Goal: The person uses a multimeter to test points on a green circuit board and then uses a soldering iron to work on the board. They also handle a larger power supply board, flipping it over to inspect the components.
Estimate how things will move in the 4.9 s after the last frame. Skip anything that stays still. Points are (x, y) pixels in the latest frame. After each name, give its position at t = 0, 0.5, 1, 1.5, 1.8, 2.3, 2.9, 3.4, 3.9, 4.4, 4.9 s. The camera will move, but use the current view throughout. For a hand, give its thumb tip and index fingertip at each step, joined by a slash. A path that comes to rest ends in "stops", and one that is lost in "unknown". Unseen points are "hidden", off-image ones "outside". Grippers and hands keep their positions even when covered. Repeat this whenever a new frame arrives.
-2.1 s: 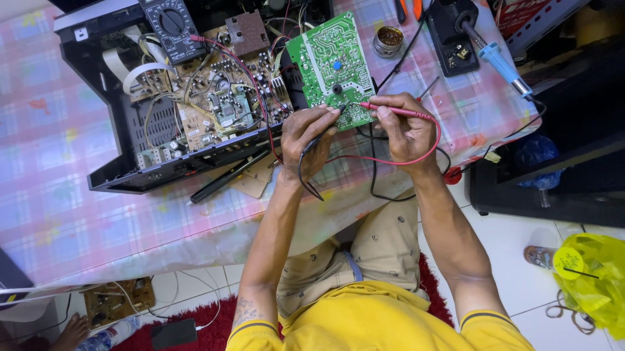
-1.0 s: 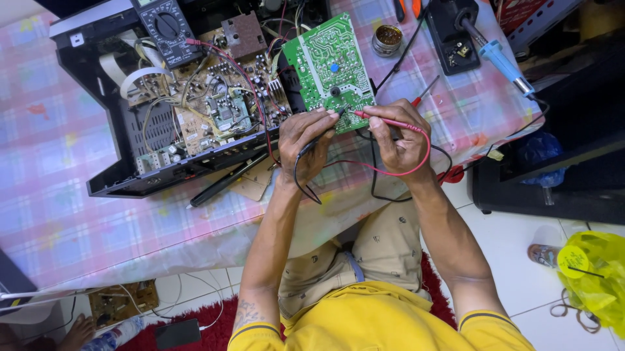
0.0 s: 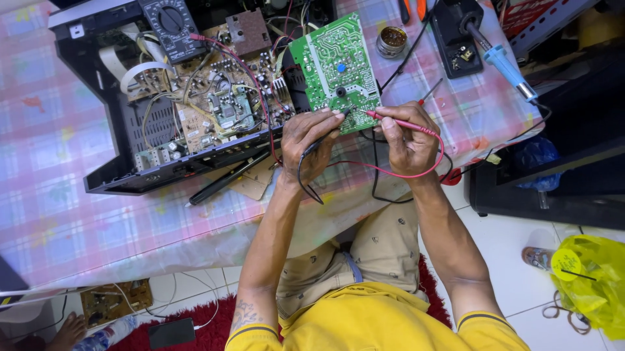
red multimeter probe: (398, 122) (398, 121) (397, 121) (398, 120) (397, 121) (397, 123) (396, 124) (391, 131) stops
right hand: (387, 117)/(380, 110) (385, 117)/(377, 109) (386, 116)/(377, 109) (385, 116)/(377, 109) (386, 117)/(378, 109) (387, 117)/(379, 110) (384, 119)/(376, 111) (379, 124)/(372, 115) stops

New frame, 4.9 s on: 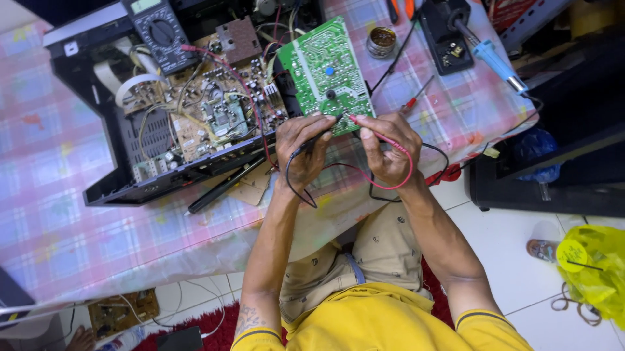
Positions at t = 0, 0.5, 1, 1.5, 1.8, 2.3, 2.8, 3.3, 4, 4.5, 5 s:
red multimeter probe: (377, 135) (429, 138) (419, 128) (417, 93) (404, 106) stops
black multimeter probe: (312, 139) (284, 171) (270, 195) (277, 197) (251, 212) (266, 212) (297, 187) (282, 186) stops
blue soldering iron: (491, 59) (491, 59) (491, 59) (491, 59) (491, 59) (491, 59) (513, 51) (589, 97) (486, 126) (478, 137) (470, 141)
left hand: (329, 134)/(335, 121) (296, 174)/(296, 157) (280, 190)/(281, 181) (273, 199)/(279, 180) (253, 210)/(251, 192) (277, 214)/(277, 197) (305, 181)/(302, 171) (290, 185)/(292, 174) stops
right hand: (364, 127)/(358, 117) (422, 136)/(417, 119) (411, 127)/(403, 116) (425, 88)/(406, 57) (423, 85)/(415, 63) (435, 141)/(444, 136) (492, 62)/(494, 54) (579, 104)/(581, 97) (470, 131)/(472, 122) (461, 147)/(466, 135) (445, 149)/(455, 138)

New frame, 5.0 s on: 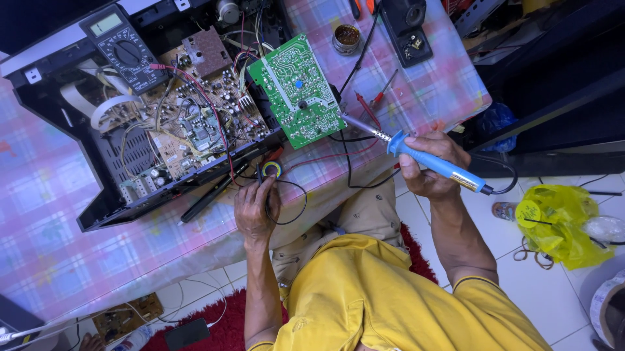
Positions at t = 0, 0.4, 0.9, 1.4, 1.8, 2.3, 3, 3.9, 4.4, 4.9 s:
black multimeter probe: (264, 191) (263, 192) (266, 191) (259, 202) (265, 191) (267, 198) (312, 139) (322, 125) (322, 123) (303, 147)
blue soldering iron: (415, 154) (427, 153) (427, 157) (452, 159) (461, 159) (462, 162) (446, 160) (437, 151) (437, 154) (433, 163)
blue and yellow solder spool: (270, 171) (270, 171) (270, 171) (270, 179) (272, 178) (280, 183) (320, 138) (333, 128) (336, 127) (319, 144)
left hand: (271, 187)/(274, 177) (271, 187)/(273, 177) (275, 189)/(277, 181) (269, 199)/(272, 193) (274, 192)/(275, 184) (282, 197)/(288, 193) (323, 159)/(334, 154) (335, 145)/(336, 140) (336, 143)/(338, 137) (320, 159)/(323, 157)
right hand: (401, 153)/(408, 143) (416, 154)/(423, 139) (417, 158)/(425, 142) (443, 157)/(449, 145) (445, 159)/(452, 145) (445, 161)/(450, 148) (427, 154)/(433, 140) (414, 148)/(418, 137) (411, 152)/(414, 140) (406, 162)/(412, 148)

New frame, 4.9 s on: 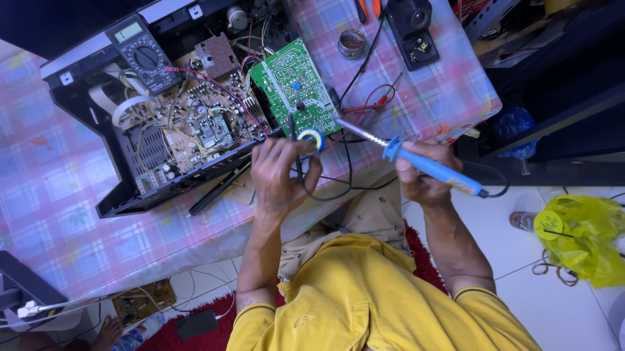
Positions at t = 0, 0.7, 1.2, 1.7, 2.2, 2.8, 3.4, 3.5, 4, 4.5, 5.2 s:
black multimeter probe: (295, 142) (270, 185) (271, 181) (272, 181) (271, 181) (271, 181) (269, 184) (265, 181) (263, 188) (261, 188) (251, 188)
blue soldering iron: (410, 158) (409, 152) (404, 153) (409, 149) (406, 154) (408, 148) (469, 108) (482, 72) (461, 22) (448, 54) (448, 54)
blue and yellow solder spool: (311, 140) (280, 172) (282, 170) (282, 169) (283, 169) (286, 168) (285, 168) (281, 161) (286, 157) stops
left hand: (312, 155)/(313, 152) (277, 184)/(281, 186) (279, 187)/(282, 181) (277, 186)/(283, 182) (277, 186)/(282, 182) (277, 185)/(282, 182) (276, 185)/(281, 178) (274, 182)/(274, 173) (268, 181)/(263, 170) (251, 191)/(232, 174) (267, 101)/(228, 63)
right hand: (396, 160)/(403, 147) (396, 151)/(403, 140) (390, 155)/(398, 142) (401, 149)/(407, 137) (396, 154)/(409, 141) (398, 147)/(408, 136) (462, 106)/(469, 94) (476, 70)/(483, 62) (457, 16)/(460, 12) (439, 47)/(435, 56) (309, 142)/(334, 102)

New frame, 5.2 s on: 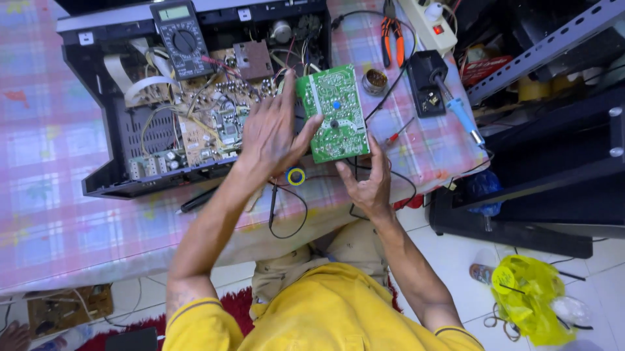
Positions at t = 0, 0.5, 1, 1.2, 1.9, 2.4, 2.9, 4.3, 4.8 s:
green-backed power supply circuit board: (333, 113) (346, 99) (345, 53) (339, 39) (340, 37) (337, 42) (336, 41) (335, 49) (334, 50)
left hand: (318, 117)/(287, 73) (306, 74)/(318, 54) (308, 75)/(299, 63) (302, 63)/(296, 70) (304, 63)/(299, 94) (297, 69)/(296, 99) (314, 76)/(291, 96) (306, 80)/(285, 98) (304, 80)/(283, 98)
right hand: (338, 164)/(370, 132) (352, 151)/(387, 120) (391, 35)/(389, 52) (378, 15)/(392, 38) (369, 7)/(387, 33) outside/(391, 36) (363, 9)/(369, 28) (366, 18)/(365, 3) (366, 27)/outside

